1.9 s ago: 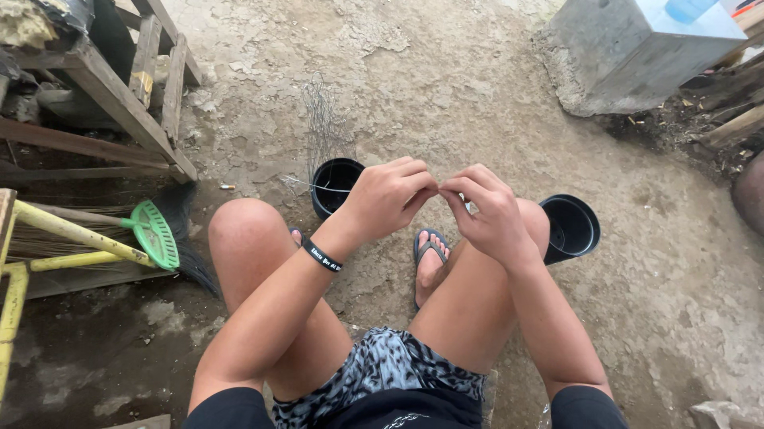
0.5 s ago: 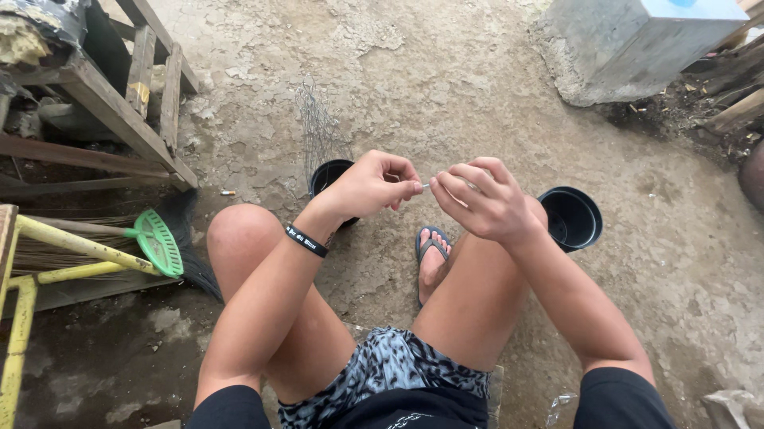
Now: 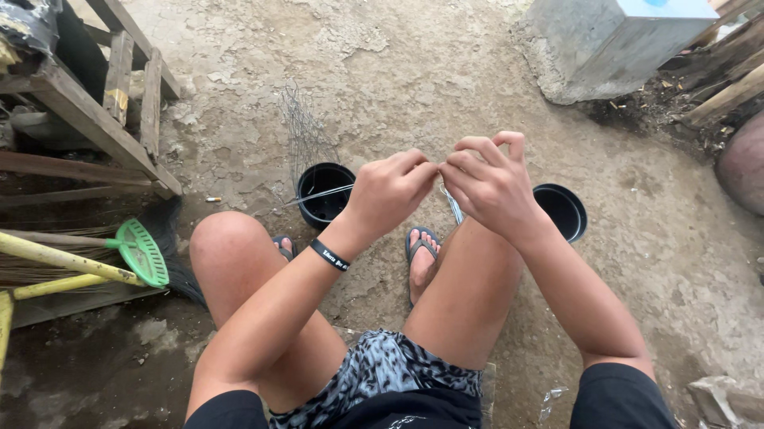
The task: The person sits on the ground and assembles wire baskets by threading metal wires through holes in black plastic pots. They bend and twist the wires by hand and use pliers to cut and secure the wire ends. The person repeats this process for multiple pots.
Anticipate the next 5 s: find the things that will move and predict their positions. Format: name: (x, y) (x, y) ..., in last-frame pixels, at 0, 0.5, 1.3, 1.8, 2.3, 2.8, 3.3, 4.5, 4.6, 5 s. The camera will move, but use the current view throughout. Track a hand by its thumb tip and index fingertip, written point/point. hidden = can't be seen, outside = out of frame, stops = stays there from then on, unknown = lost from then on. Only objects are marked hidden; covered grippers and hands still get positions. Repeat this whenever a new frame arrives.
three-strand metal wire hanger: (364, 185) (323, 177) (317, 183) (324, 178) (378, 145) (376, 176) (394, 204) (389, 209) (389, 208) (388, 198)
left hand: (436, 179)/(432, 170) (412, 167)/(408, 167) (412, 158)/(404, 161) (414, 149)/(409, 149) (348, 153)/(346, 151) (367, 181)/(363, 183) (385, 174)/(384, 155) (392, 176)/(385, 172) stops
right hand: (444, 179)/(443, 169) (425, 175)/(426, 158) (418, 161)/(427, 166) (420, 144)/(426, 157) (494, 134)/(497, 144) (392, 195)/(389, 180) (394, 183)/(391, 179) (395, 183)/(397, 174) (394, 183)/(398, 179) (394, 182)/(394, 180)

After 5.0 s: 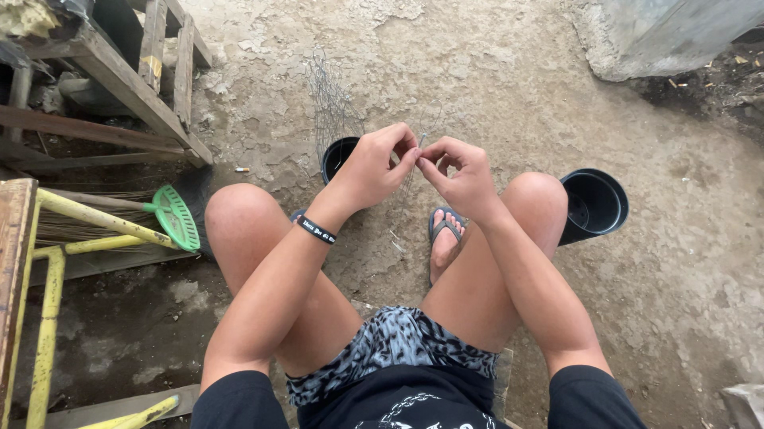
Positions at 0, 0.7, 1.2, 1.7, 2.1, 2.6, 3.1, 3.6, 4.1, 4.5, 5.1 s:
three-strand metal wire hanger: (412, 176) (414, 178) (415, 173) (417, 170) (420, 168) (421, 165) (427, 166) (427, 162) (423, 149) (416, 144) (405, 137)
left hand: (420, 153)/(411, 150) (414, 147)/(410, 149) (417, 157)/(414, 151) (416, 158)/(416, 152) (421, 170)/(416, 158) (420, 164)/(417, 155) (403, 163)/(405, 151) (409, 165)/(412, 155) (403, 161)/(406, 151) (414, 140)/(410, 132) (401, 124)/(398, 120)
right hand: (419, 161)/(419, 158) (418, 162)/(418, 154) (419, 164)/(428, 147) (423, 160)/(431, 146) (425, 158)/(434, 144) (425, 159)/(433, 145) (429, 160)/(437, 145) (427, 158)/(426, 145) (427, 145)/(430, 149) (414, 151)/(415, 146) (404, 138)/(408, 133)

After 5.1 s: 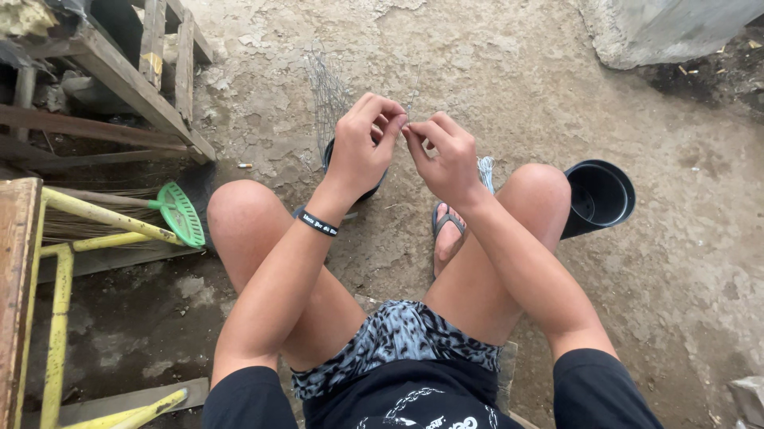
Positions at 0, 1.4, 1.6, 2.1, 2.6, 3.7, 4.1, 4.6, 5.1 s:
three-strand metal wire hanger: (406, 131) (406, 139) (418, 140) (423, 150) (414, 146) (418, 142) (413, 151) (417, 152) (420, 155)
left hand: (402, 117)/(398, 114) (414, 121)/(404, 125) (419, 124)/(413, 121) (413, 126)/(411, 126) (412, 123)/(409, 122) (428, 131)/(426, 131) (425, 149)/(426, 153) (425, 155)/(424, 160) (433, 157)/(429, 161)
right hand: (405, 132)/(409, 127) (411, 119)/(420, 117) (418, 110)/(423, 111) (418, 120)/(422, 115) (418, 119)/(421, 111) (444, 106)/(438, 103) (425, 150)/(420, 141) (436, 147)/(426, 137) (451, 143)/(440, 130)

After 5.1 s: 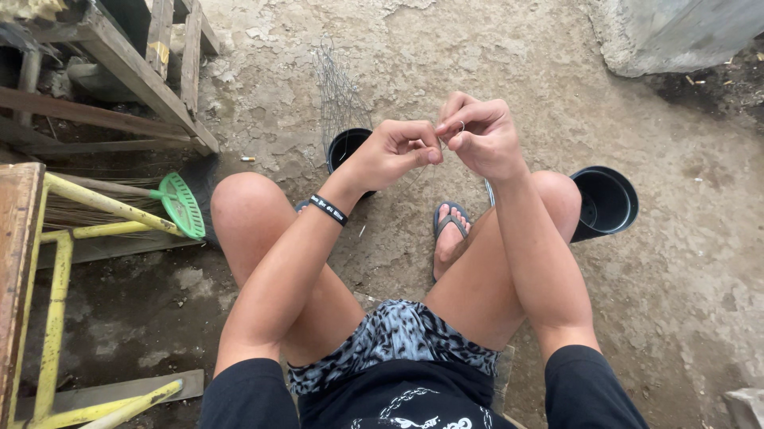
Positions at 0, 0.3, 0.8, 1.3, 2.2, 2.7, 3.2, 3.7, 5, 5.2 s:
three-strand metal wire hanger: (424, 155) (426, 155) (422, 155) (357, 113) (336, 118) (363, 109) (408, 110) (464, 133) (423, 146) (394, 151)
left hand: (437, 157)/(433, 161) (440, 157)/(436, 160) (442, 149)/(437, 150) (346, 52)/(355, 57) (293, 31)/(298, 48) (299, 43)/(304, 51) (391, 84)/(397, 65) (415, 141)/(421, 112) (401, 166)/(403, 134) (404, 147)/(405, 139)
right hand: (456, 144)/(446, 130) (461, 140)/(452, 126) (484, 119)/(468, 111) (446, 143)/(426, 141) (448, 172)/(457, 170) (457, 135)/(466, 138) (457, 131)/(457, 111) (489, 90)/(488, 99) (461, 128)/(452, 124) (413, 146)/(419, 132)

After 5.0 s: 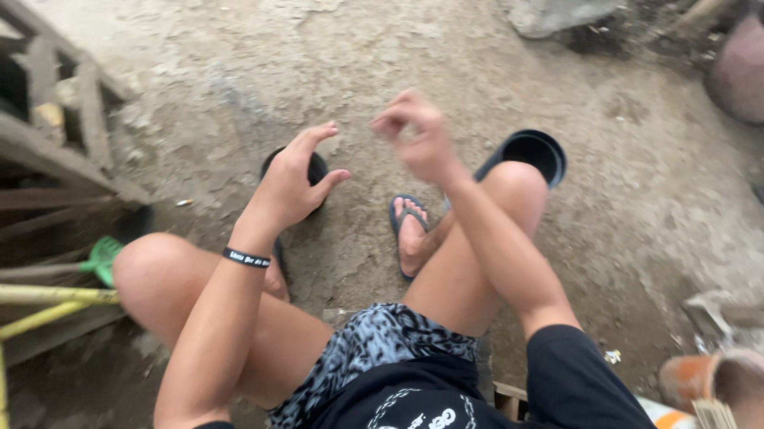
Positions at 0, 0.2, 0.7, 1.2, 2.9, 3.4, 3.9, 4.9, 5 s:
three-strand metal wire hanger: (358, 149) (330, 161) (317, 164) (311, 171) hidden outside (341, 17) (308, 56) (310, 55)
black plastic pot: (532, 158) (532, 158) (532, 158) (532, 162) (353, 173) (325, 186) stops
left hand: (341, 174)/(334, 142) (339, 155)/(339, 146) (314, 140)/(313, 136) (303, 144)/(305, 139) unknown
right hand: (390, 124)/(380, 122) (347, 153)/(349, 138) (497, 183)/(505, 182) (498, 185)/(499, 183) (357, 223)/(354, 207) (404, 79)/(393, 60) (437, 127)/(434, 133) (394, 139)/(390, 141) (392, 142)/(389, 144)

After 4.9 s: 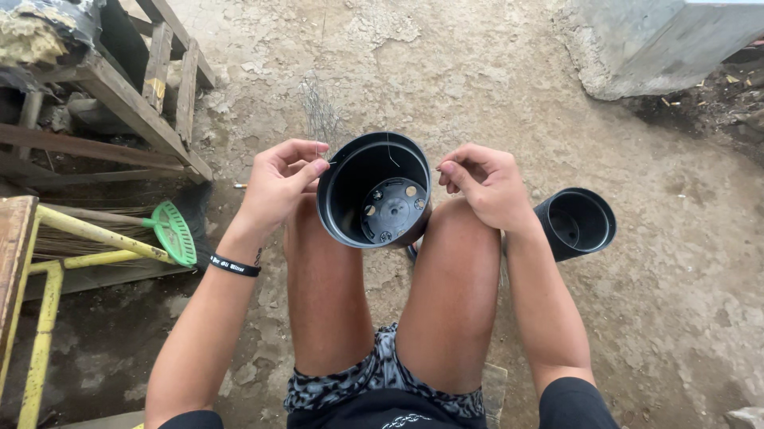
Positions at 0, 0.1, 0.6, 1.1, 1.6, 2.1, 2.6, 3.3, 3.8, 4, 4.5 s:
three-strand metal wire hanger: (384, 77) (386, 77) (380, 75) (402, 75) (426, 70) (399, 68) (406, 68) (415, 65) (415, 101) (410, 105) (422, 95)
black plastic pot: (376, 192) (376, 192) (376, 192) (394, 186) (391, 185) (388, 190) (386, 196) (395, 189) (380, 207) stops
left hand: (322, 164)/(327, 151) (323, 165)/(328, 151) (326, 170)/(330, 159) (345, 176)/(347, 168) (350, 172)/(351, 162) (352, 175)/(353, 166) (348, 183)/(349, 175) (334, 158)/(334, 152) (361, 189)/(359, 185) (370, 185)/(369, 181) (365, 189)/(363, 186)
right hand: (446, 168)/(441, 169) (443, 169)/(439, 171) (437, 170)/(433, 161) (446, 151)/(440, 138) (443, 149)/(434, 149) (432, 174)/(436, 159) (422, 160)/(440, 162) (351, 224)/(366, 187) (414, 219)/(412, 204) stops

